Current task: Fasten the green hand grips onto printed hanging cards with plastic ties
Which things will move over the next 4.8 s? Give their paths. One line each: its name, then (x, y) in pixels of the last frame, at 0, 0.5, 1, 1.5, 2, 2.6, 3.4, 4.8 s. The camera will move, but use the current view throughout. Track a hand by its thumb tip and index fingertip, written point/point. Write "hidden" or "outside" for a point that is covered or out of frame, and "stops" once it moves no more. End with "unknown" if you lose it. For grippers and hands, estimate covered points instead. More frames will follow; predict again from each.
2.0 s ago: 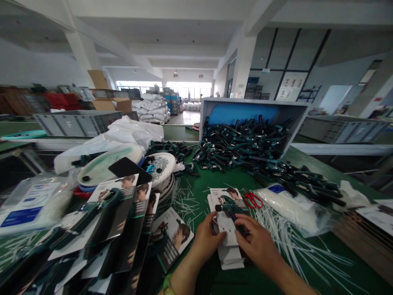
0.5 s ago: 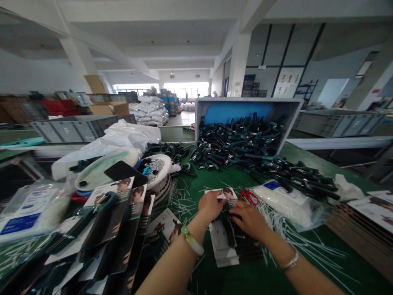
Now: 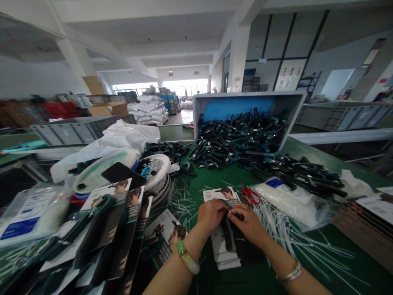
dark green hand grip: (225, 221) (225, 220) (225, 221) (224, 231) (221, 220) (220, 219) (220, 219) (219, 211)
printed hanging card: (231, 225) (231, 225) (231, 225) (223, 208) (223, 222) (224, 224) (222, 225) (219, 221)
left hand: (225, 210)/(229, 208) (224, 211)/(229, 210) (225, 211)/(228, 211) (228, 210)/(233, 212) (220, 214)/(219, 207) (223, 216)/(218, 209) (221, 213)/(218, 208) (209, 229)/(212, 228)
right hand: (229, 213)/(228, 216) (229, 214)/(229, 219) (228, 213)/(227, 214) (225, 211)/(223, 211) (223, 203)/(220, 206) (227, 219)/(225, 223) (230, 232)/(227, 236) (216, 225)/(213, 226)

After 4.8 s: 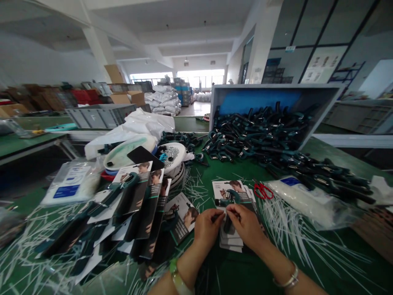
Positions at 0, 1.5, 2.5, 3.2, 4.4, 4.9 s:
left hand: (222, 214)/(224, 213) (223, 218)/(225, 218) (225, 220)/(226, 219) (228, 221)/(230, 222) (231, 218)/(235, 216) (232, 218)/(236, 216)
right hand: (230, 211)/(226, 212) (230, 215)/(226, 217) (229, 219)/(227, 217) (239, 212)/(234, 213) (242, 215)/(235, 214) (240, 221)/(232, 217)

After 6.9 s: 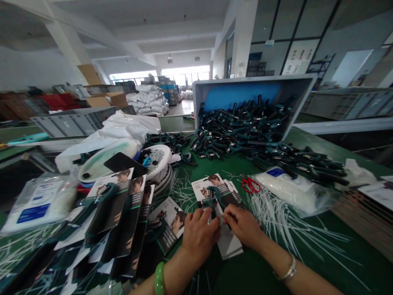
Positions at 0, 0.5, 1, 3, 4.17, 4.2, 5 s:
dark green hand grip: (214, 198) (219, 202) (220, 201) (219, 208) (225, 205) (223, 206) (159, 210)
printed hanging card: (218, 205) (224, 208) (226, 208) (225, 214) (231, 212) (229, 214) (164, 215)
red scissors: (250, 184) (248, 186) (247, 216) (231, 214) (283, 185) (284, 186) (292, 182)
left hand: (217, 229)/(221, 223) (212, 235)/(223, 222) (223, 213)/(222, 214) (215, 217)/(210, 214) (215, 218)/(213, 210) (212, 215)/(212, 209) (143, 230)/(144, 222)
right hand: (224, 218)/(225, 224) (248, 187)/(248, 185) (259, 217)/(241, 203) (236, 226)/(229, 216) (278, 189)/(276, 183) (282, 188)/(280, 183) (266, 189)/(264, 193)

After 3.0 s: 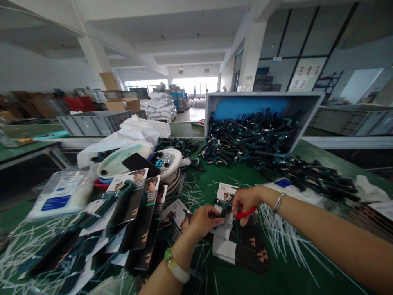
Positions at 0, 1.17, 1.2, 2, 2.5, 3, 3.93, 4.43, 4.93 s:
dark green hand grip: (227, 211) (233, 208) (231, 210) (171, 208) stops
printed hanging card: (233, 218) (239, 216) (237, 217) (174, 213) stops
printed hanging card: hidden (246, 256) (246, 256) (246, 256) (242, 226) (245, 225) (244, 231) (244, 232) (244, 235)
red scissors: (242, 216) (290, 193) (291, 195) (299, 190) stops
white plastic zip tie: hidden hidden hidden (270, 184) (250, 218) (249, 218) (251, 210) (251, 211) (251, 213)
left hand: (223, 220)/(218, 217) (223, 221)/(221, 213) (220, 218)/(220, 212) (156, 225)/(156, 218) (235, 219)/(221, 213) (236, 211)/(224, 201) (237, 221)/(234, 225) stops
right hand: (245, 228)/(237, 220) (285, 198)/(283, 192) (290, 197)/(288, 192) (274, 197)/(271, 201) (253, 218)/(256, 221) (251, 212)/(255, 213) (266, 200)/(265, 202) (269, 202)/(269, 200) (269, 207)/(266, 203)

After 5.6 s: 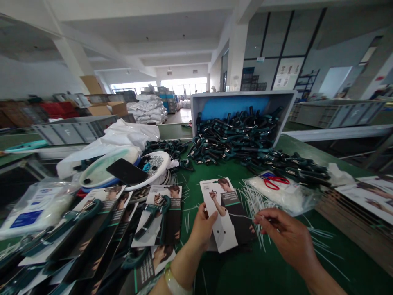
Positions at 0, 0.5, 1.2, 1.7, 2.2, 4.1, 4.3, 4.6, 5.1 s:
printed hanging card: (226, 213) (224, 211) (228, 220) (238, 225) (215, 224) (230, 222) (230, 223) (233, 229) (220, 209)
left hand: (220, 210)/(213, 203) (218, 209)/(211, 202) (226, 217)/(221, 208) (227, 227)/(229, 223) (209, 219)/(215, 225) (217, 221)/(218, 224) (216, 220)/(217, 224) (220, 225)/(222, 229) (215, 206)/(215, 208)
right hand: (257, 217)/(256, 217) (256, 224)/(254, 224) (247, 224)/(243, 224) (258, 204)/(255, 208) (221, 214)/(218, 221) unknown

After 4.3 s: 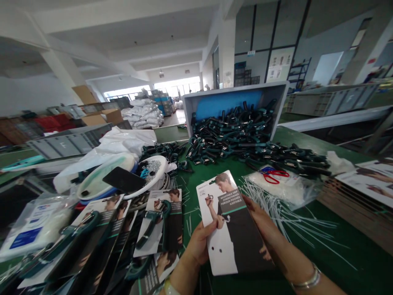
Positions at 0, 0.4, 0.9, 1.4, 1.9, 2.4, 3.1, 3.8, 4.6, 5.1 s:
printed hanging card: (232, 223) (234, 229) (221, 210) (222, 211) (225, 211) (220, 211) (222, 211) (224, 214) (217, 210) (234, 214)
white plastic zip tie: hidden hidden hidden (269, 209) (276, 199) (238, 215) (236, 216) (233, 224) (234, 232) hidden
left hand: (217, 222)/(218, 226) (220, 226)/(223, 230) (215, 207)/(215, 209) (217, 220)/(206, 203) (221, 222)/(217, 211) (221, 228)/(216, 211) (219, 234)/(222, 215) (215, 234)/(222, 231) (215, 220)/(211, 223) (229, 210)/(226, 212)
right hand: (241, 202)/(233, 192) (233, 218)/(230, 220) (263, 196)/(268, 201) (269, 202)/(271, 210) (276, 187)/(280, 189) (242, 207)/(245, 211) (231, 214)/(236, 220) (239, 222)/(238, 222) (253, 240)/(236, 233) (243, 232)/(238, 217)

